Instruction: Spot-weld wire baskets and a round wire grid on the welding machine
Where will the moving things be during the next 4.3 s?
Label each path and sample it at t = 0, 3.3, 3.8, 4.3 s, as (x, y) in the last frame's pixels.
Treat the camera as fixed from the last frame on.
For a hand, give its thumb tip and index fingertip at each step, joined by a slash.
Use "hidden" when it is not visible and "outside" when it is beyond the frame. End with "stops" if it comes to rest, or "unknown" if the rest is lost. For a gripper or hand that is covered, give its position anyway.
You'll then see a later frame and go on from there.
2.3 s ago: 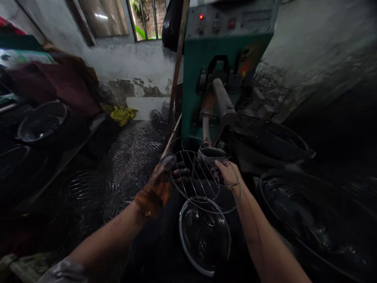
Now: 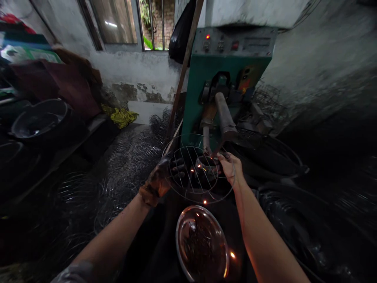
round wire grid: (196, 169) (194, 166) (192, 154) (193, 150)
left hand: (167, 161)/(175, 154) (166, 188)/(174, 196) (179, 171)/(179, 166) unknown
right hand: (216, 153)/(220, 158) (221, 175)/(219, 178) (218, 161)/(217, 164) (219, 156)/(217, 160)

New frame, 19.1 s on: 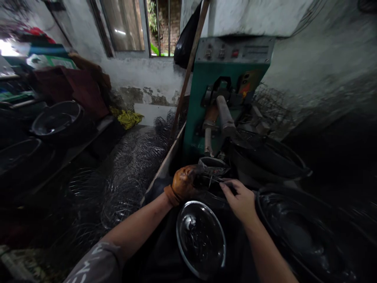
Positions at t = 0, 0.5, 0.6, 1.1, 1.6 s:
shallow wire basket: (211, 180) (205, 183) (206, 182) (201, 178) (210, 182)
right hand: (223, 182)/(222, 185) (223, 187)/(224, 192) (225, 188)/(225, 193) (218, 186)/(218, 191) (219, 183)/(221, 188)

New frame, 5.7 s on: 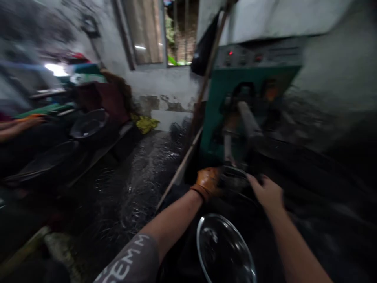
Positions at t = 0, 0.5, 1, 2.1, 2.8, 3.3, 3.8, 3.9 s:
shallow wire basket: (232, 181) (234, 181) (235, 181) (239, 183) (240, 186) (239, 184) (237, 183) (236, 186)

